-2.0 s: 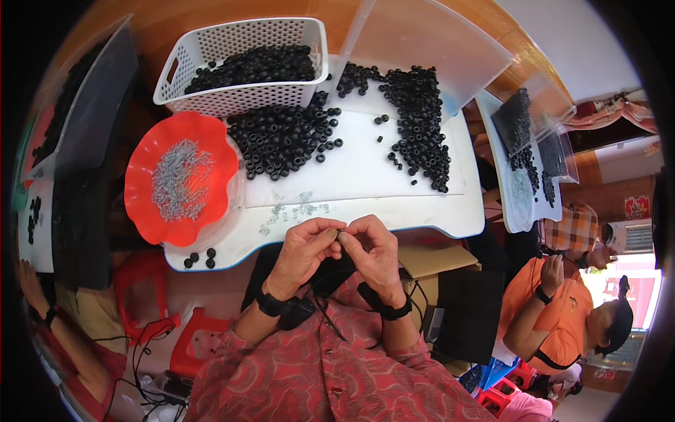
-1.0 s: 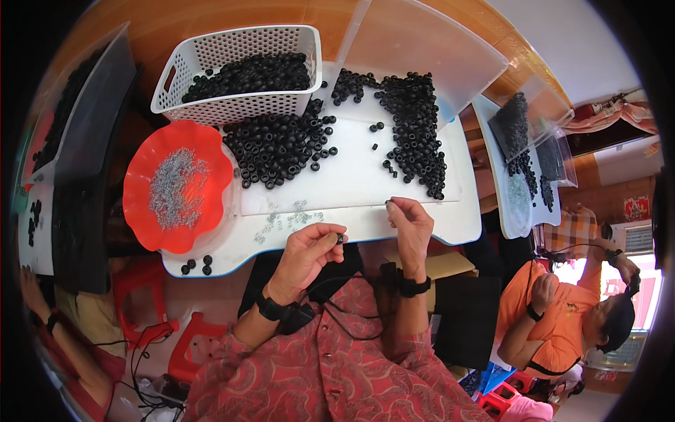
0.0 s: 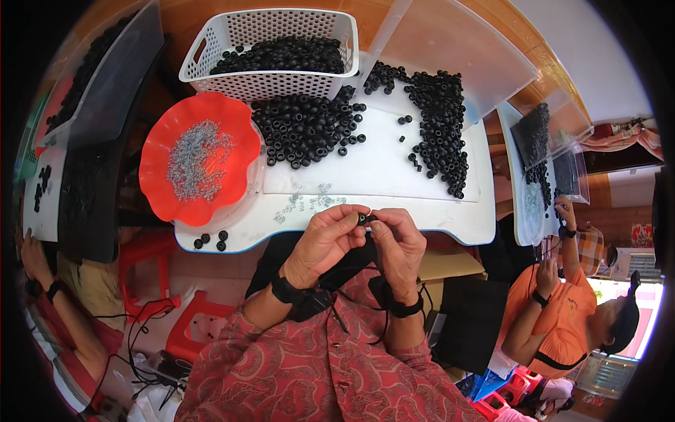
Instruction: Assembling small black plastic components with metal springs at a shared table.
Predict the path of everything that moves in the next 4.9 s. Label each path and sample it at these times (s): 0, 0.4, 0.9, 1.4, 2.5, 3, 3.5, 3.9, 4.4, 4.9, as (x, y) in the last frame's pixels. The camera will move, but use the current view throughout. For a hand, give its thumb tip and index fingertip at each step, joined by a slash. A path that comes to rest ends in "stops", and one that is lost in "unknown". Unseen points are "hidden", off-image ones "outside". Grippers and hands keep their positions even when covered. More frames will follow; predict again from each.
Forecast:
round black plastic bead: (362, 219) (362, 219) (363, 220) (361, 222) (351, 228) (350, 231) (345, 227) (341, 224) (335, 219) hidden
small black plastic plunger: (371, 218) (370, 218) (368, 220) (367, 222) (354, 229) (353, 233) hidden hidden hidden hidden
left hand: (352, 215)/(366, 210) (351, 214)/(365, 208) (351, 216)/(366, 209) (350, 217)/(361, 210) (345, 223)/(351, 212) (345, 226)/(354, 221) (348, 232)/(351, 226) (343, 233)/(349, 228) (324, 212)/(341, 210) (310, 58)/(323, 74)
right hand: (376, 222)/(375, 215) (372, 224)/(374, 216) (370, 225)/(373, 218) (370, 226)/(374, 220) (362, 231)/(363, 224) (359, 232)/(361, 226) (355, 238)/(355, 233) (353, 240)/(353, 232) (357, 232)/(357, 225) (355, 233)/(354, 226)

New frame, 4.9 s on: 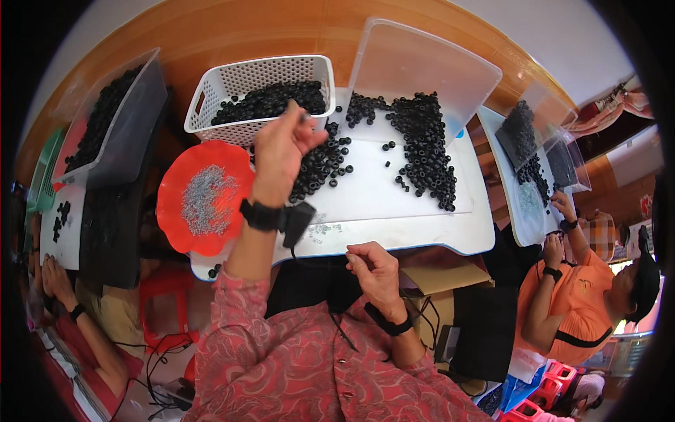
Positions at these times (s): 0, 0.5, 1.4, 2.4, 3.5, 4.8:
round black plastic bead: hidden hidden (356, 176) (340, 250) (329, 244) (340, 242)
left hand: (291, 105)/(305, 116) (305, 158)/(315, 157) (337, 231)/(342, 226) (332, 245)/(340, 242) (321, 242)/(328, 234) (336, 237)/(339, 232)
right hand: (352, 255)/(351, 249) (400, 212)/(401, 204) (378, 193)/(369, 173) (341, 252)/(343, 244) (352, 236)/(353, 235) (347, 240)/(345, 242)

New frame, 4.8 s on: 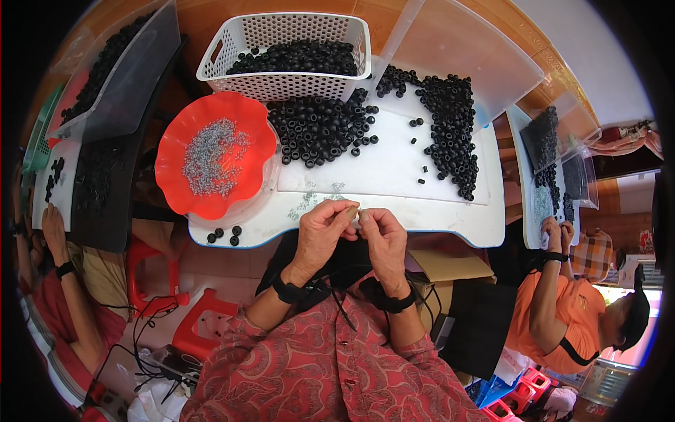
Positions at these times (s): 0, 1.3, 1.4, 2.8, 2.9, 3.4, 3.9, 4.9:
round black plastic bead: (355, 216) (348, 209) (348, 209) (359, 223) (360, 222) (360, 225) (362, 230) (365, 222)
small black plastic plunger: (421, 181) (421, 181) (421, 181) (421, 181) (421, 181) (421, 181) (402, 195) (372, 215)
left hand: (353, 211)/(356, 205) (339, 207)/(350, 197) (339, 207)/(351, 197) (350, 217)/(362, 215) (352, 216)/(364, 215) (351, 216)/(365, 216) (356, 224)/(368, 220) (354, 219)/(368, 210)
right hand: (364, 215)/(360, 217) (374, 214)/(377, 210) (374, 214)/(377, 210) (365, 227)/(368, 224) (366, 226)/(367, 225) (422, 191)/(424, 182) (405, 200)/(407, 195) (376, 218)/(376, 207)

